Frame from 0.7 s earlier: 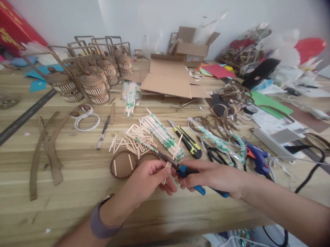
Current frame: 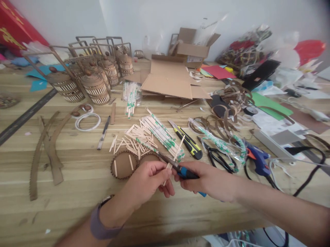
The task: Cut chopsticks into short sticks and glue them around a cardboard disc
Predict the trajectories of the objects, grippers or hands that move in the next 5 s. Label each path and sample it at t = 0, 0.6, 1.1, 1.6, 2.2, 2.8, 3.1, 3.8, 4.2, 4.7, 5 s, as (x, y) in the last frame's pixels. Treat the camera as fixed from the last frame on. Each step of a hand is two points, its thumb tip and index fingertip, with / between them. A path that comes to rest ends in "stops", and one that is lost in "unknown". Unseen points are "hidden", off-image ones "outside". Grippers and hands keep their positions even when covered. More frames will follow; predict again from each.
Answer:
blue-handled pliers: (181, 171) (181, 170) (180, 171) (186, 162) (171, 149) (179, 146) (195, 140) (172, 161) (175, 155) (165, 161) (195, 167)
wooden chopstick: (177, 154) (177, 152) (177, 152) (164, 138) (164, 153) (169, 153) (182, 150) (171, 154) (163, 157) (164, 154) (164, 152)
bunch of short wooden sticks: (168, 172) (167, 170) (166, 169) (156, 155) (160, 156) (163, 157) (161, 157) (160, 162) stops
left hand: (178, 169)/(174, 182) (176, 165)/(172, 178) (176, 165)/(173, 178) (163, 153)/(163, 164) (152, 162)/(157, 165) (165, 158)/(164, 169) (170, 159)/(163, 170) (175, 163)/(167, 173) (172, 159)/(168, 169) (168, 164)/(165, 165) (170, 158)/(169, 163)
right hand: (183, 187)/(180, 185) (183, 186)/(178, 182) (184, 188)/(180, 183) (182, 171)/(183, 172) (168, 152)/(170, 150) (170, 153)/(173, 155) (180, 148)/(183, 151) (172, 168)/(158, 147) (168, 163)/(160, 143) (156, 176)/(156, 145) (189, 178)/(182, 171)

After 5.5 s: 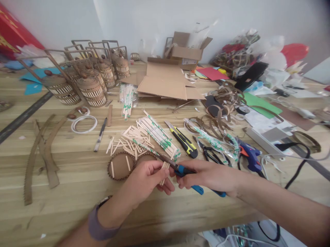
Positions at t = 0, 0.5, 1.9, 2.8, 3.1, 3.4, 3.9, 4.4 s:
blue-handled pliers: (179, 169) (178, 170) (178, 170) (165, 154) (169, 152) (180, 150) (170, 151) (165, 156)
bunch of short wooden sticks: (164, 171) (164, 171) (164, 167) (159, 159) (157, 157) (153, 155) (159, 163) (155, 158)
left hand: (176, 168)/(174, 179) (176, 167)/(172, 179) (172, 166)/(170, 181) (154, 164)/(157, 163) (160, 161)/(159, 169) (163, 154)/(160, 164) (168, 157)/(168, 166) (165, 154)/(162, 159)
right hand: (183, 185)/(180, 186) (182, 187)/(179, 185) (180, 186)/(175, 182) (164, 156)/(165, 156) (167, 155)/(168, 155) (171, 158)/(174, 159) (164, 162)/(162, 150) (158, 167)/(158, 152)

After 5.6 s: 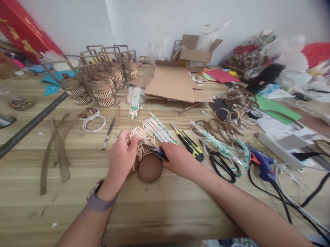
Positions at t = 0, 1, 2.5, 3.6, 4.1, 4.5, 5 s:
blue-handled pliers: (160, 152) (170, 155) (189, 150) (224, 152) (169, 174) (178, 162) (182, 155)
green-printed clear chopstick wrapper: hidden (160, 148) (187, 179) (212, 139) (236, 158) stops
wooden chopstick: hidden hidden hidden (157, 164) (152, 157) (170, 167) (177, 138)
wooden chopstick: hidden hidden hidden (157, 167) (154, 162) (171, 169) (174, 173)
left hand: (138, 135)/(135, 136) (162, 152)/(159, 155) (160, 149)/(163, 156) (140, 135)/(141, 140) (147, 139)/(148, 144) (147, 139)/(148, 138) (175, 165)/(176, 176)
right hand: (165, 159)/(161, 153) (160, 164)/(164, 156) (173, 150)/(176, 159) (217, 153)/(219, 150) (165, 179)/(172, 183) (172, 164)/(179, 168) (170, 155)/(174, 161)

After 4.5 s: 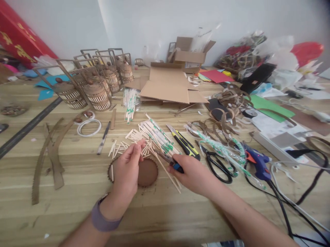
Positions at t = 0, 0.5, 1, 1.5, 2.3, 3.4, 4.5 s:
blue-handled pliers: (174, 165) (178, 158) (170, 165) (173, 162) (163, 165) (190, 176) (180, 177)
wooden chopstick: (166, 169) (173, 140) (150, 140) (153, 139) (144, 132) (158, 143) (176, 158)
left hand: (142, 143)/(144, 141) (170, 167)/(172, 179) (160, 154)/(160, 163) (163, 157)/(163, 164) (155, 154)/(157, 159) (163, 161)/(165, 170) (177, 179)/(180, 188)
right hand: (169, 166)/(175, 171) (165, 158)/(170, 164) (158, 174)/(157, 153) (158, 174)/(163, 153) (165, 187)/(158, 176) (188, 188)/(185, 187) (187, 196)/(180, 193)

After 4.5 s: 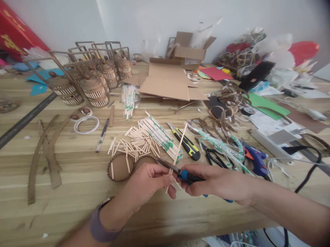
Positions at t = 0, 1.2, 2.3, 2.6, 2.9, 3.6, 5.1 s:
blue-handled pliers: (182, 174) (180, 173) (169, 150) (166, 154) (165, 155) (171, 161) (169, 165)
wooden chopstick: (177, 155) (176, 153) (184, 135) (185, 141) (186, 143) (175, 152) (161, 145)
left hand: (179, 176)/(182, 185) (175, 171)/(172, 189) (155, 162)/(160, 165) (154, 163)/(156, 167) (154, 163)/(156, 169) (168, 162)/(164, 170) (164, 162)/(163, 164)
right hand: (189, 193)/(182, 190) (188, 192)/(182, 187) (168, 152)/(166, 149) (165, 156)/(169, 154) (167, 158)/(168, 156) (170, 166)/(159, 150) (157, 182)/(156, 155)

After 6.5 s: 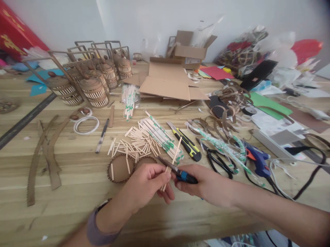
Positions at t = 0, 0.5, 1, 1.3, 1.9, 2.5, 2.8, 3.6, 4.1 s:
blue-handled pliers: (181, 175) (180, 175) (180, 175) (179, 168) (169, 156) (181, 149) (175, 162) (171, 161) (164, 165)
wooden chopstick: (174, 158) (174, 154) (174, 155) (168, 141) (169, 147) (171, 152) (165, 170) hidden hidden
left hand: (176, 172)/(174, 186) (175, 169)/(173, 184) (173, 170)/(172, 184) (164, 160)/(163, 171) (155, 163)/(160, 166) (164, 160)/(160, 172) (169, 160)/(164, 169) (170, 163)/(167, 170) (165, 165)/(166, 162)

